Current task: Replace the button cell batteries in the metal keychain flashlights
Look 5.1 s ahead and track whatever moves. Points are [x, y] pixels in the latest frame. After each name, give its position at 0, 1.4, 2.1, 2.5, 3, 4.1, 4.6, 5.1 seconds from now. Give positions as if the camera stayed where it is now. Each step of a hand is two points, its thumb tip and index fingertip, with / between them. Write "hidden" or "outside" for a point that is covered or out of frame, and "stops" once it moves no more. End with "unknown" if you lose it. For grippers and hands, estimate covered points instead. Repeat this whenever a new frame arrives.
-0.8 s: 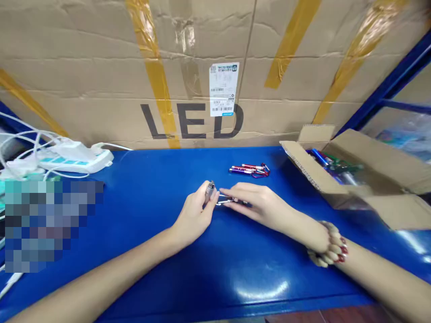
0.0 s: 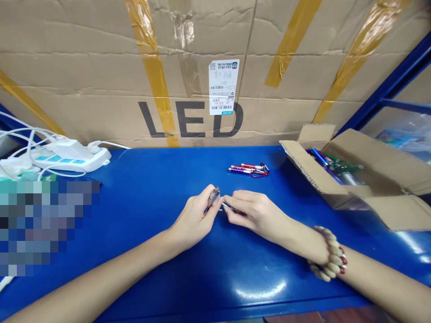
silver keychain flashlight body: [212, 197] [222, 210] [227, 184] [227, 193] [221, 192] [213, 193] hidden hidden
silver carabiner clip: [228, 205] hidden hidden hidden hidden [229, 191] [230, 194] [228, 201]
left hand: [223, 198]/[212, 207] [224, 211]/[232, 204] [209, 184]/[211, 182] [202, 181]/[208, 177] [222, 193]/[218, 205] [223, 191]/[223, 203] [222, 194]/[213, 211] [222, 195]/[215, 217]
right hand: [225, 207]/[227, 212] [225, 211]/[228, 229] [230, 185]/[231, 198] [227, 194]/[221, 202] [225, 205]/[214, 191] [234, 200]/[218, 185] [232, 202]/[219, 189] [229, 206]/[225, 202]

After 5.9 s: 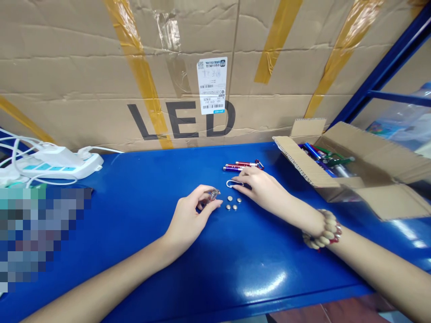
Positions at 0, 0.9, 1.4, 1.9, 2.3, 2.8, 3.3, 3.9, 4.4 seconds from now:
silver keychain flashlight body: [209, 196] [211, 199] [204, 189] [212, 197] stops
flashlight end cap with ring: [215, 193] [237, 188] hidden hidden hidden hidden hidden hidden hidden
button cell battery: [235, 207] [235, 207] [234, 207] [233, 214] [218, 194] hidden hidden hidden hidden
left hand: [220, 199]/[218, 194] [211, 199]/[217, 196] [209, 188]/[211, 188] [218, 200]/[219, 197] [218, 199]/[222, 196] [213, 196]/[216, 196] [214, 199]/[217, 198] [214, 197]/[217, 193] [216, 199]/[216, 198]
right hand: [232, 183]/[230, 180] [237, 187]/[236, 188] [235, 212]/[233, 209] [234, 219]/[235, 215] [227, 195]/[216, 195] [222, 203]/[222, 193] [227, 212]/[228, 208] [221, 201]/[212, 194] [239, 215]/[242, 209]

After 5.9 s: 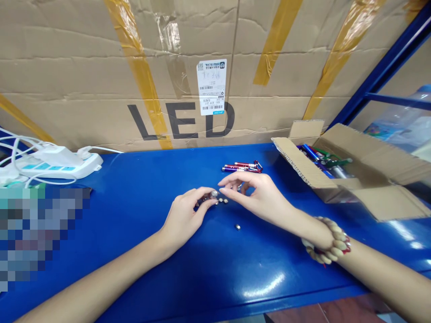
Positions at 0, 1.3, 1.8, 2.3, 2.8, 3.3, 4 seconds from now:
silver keychain flashlight body: [209, 196] [207, 200] [207, 192] [211, 195] [215, 200] [218, 205] [219, 206]
flashlight end cap with ring: hidden hidden hidden [228, 184] [223, 200] [223, 203] [225, 205]
button cell battery: [238, 227] [215, 195] hidden hidden hidden hidden hidden
left hand: [214, 198]/[218, 196] [214, 200]/[218, 196] [211, 193]/[216, 191] [211, 196]/[218, 195] [213, 202]/[222, 204] [215, 206]/[228, 200] [216, 206]/[229, 207]
right hand: [221, 191]/[221, 188] [220, 199]/[215, 201] [234, 188]/[234, 187] [228, 183]/[228, 183] [223, 200]/[225, 200] [220, 210]/[225, 208] [234, 201]/[229, 207]

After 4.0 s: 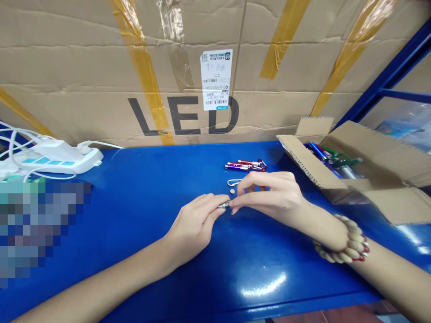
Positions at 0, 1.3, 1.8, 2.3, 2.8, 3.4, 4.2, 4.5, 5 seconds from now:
silver keychain flashlight body: [222, 205] [220, 204] [224, 210] [221, 204] [224, 211] [221, 208] [206, 190] [200, 192] [202, 197]
silver carabiner clip: [234, 182] [234, 182] [234, 182] [234, 182] [234, 182] [234, 182] [233, 180] [241, 183] [224, 203]
flashlight end cap with ring: [229, 205] [227, 202] [229, 210] [227, 202] [232, 213] [227, 207] [209, 184] [202, 184] [205, 188]
left hand: [219, 205]/[232, 206] [220, 206]/[230, 195] [223, 212]/[232, 201] [219, 206]/[229, 204] [224, 212]/[233, 219] [221, 208]/[228, 211] [212, 187]/[211, 204] [215, 187]/[207, 203] [217, 197]/[207, 205]
right hand: [239, 201]/[233, 206] [223, 209]/[232, 208] [227, 204]/[231, 214] [224, 208]/[229, 204] [235, 215]/[235, 213] [220, 213]/[232, 216] [239, 187]/[233, 185] [246, 187]/[234, 180] [225, 206]/[218, 201]

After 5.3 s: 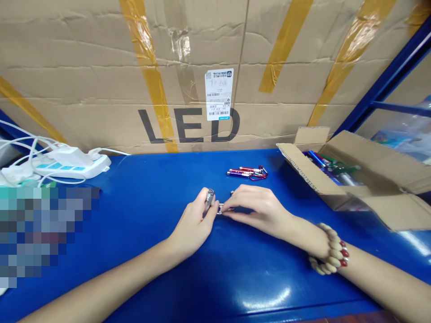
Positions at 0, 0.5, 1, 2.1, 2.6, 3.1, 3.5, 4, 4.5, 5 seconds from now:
silver keychain flashlight body: [208, 202] [208, 202] [211, 208] hidden [224, 204] [222, 204] [228, 203] [224, 198] hidden hidden
silver carabiner clip: [224, 208] [224, 207] [228, 194] hidden hidden hidden hidden [231, 193] [232, 202] [227, 202]
left hand: [219, 200]/[212, 209] [220, 199]/[211, 209] [225, 206]/[217, 213] [225, 216]/[233, 225] [210, 202]/[208, 188] [201, 192]/[204, 186] [218, 193]/[212, 212] [226, 196]/[227, 209] [223, 193]/[215, 212] [225, 196]/[218, 212]
right hand: [228, 213]/[222, 210] [226, 215]/[223, 210] [233, 200]/[228, 198] [223, 212]/[219, 229] [227, 197]/[222, 212] [225, 200]/[216, 206] [226, 207]/[212, 191] [234, 187]/[218, 187] [229, 209]/[216, 200] [228, 209]/[226, 214]

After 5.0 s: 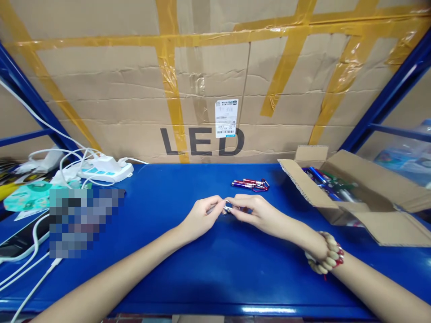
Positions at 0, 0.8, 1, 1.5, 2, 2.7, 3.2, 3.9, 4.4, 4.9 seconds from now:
silver keychain flashlight body: hidden [222, 201] [220, 200] hidden hidden hidden [222, 204] [227, 212] [220, 207] [218, 202]
silver carabiner clip: [228, 205] [231, 199] [232, 196] [227, 199] [227, 204] [229, 206] [230, 202] [234, 188] hidden hidden
flashlight end cap with ring: hidden hidden hidden hidden hidden hidden hidden [237, 207] [230, 200] [239, 201]
left hand: [227, 201]/[221, 215] [222, 201]/[228, 204] [225, 201]/[229, 202] [226, 198]/[224, 207] [223, 201]/[217, 214] [225, 205]/[221, 218] [228, 205]/[228, 212] [234, 215]/[237, 212] [228, 207]/[231, 201] [219, 202]/[225, 201]
right hand: [229, 212]/[228, 217] [231, 203]/[227, 204] [233, 200]/[225, 196] [230, 200]/[219, 192] [230, 213]/[218, 203] [231, 211]/[226, 204] [233, 206]/[229, 205] [237, 192]/[231, 190] [233, 195]/[229, 199] [239, 200]/[238, 201]

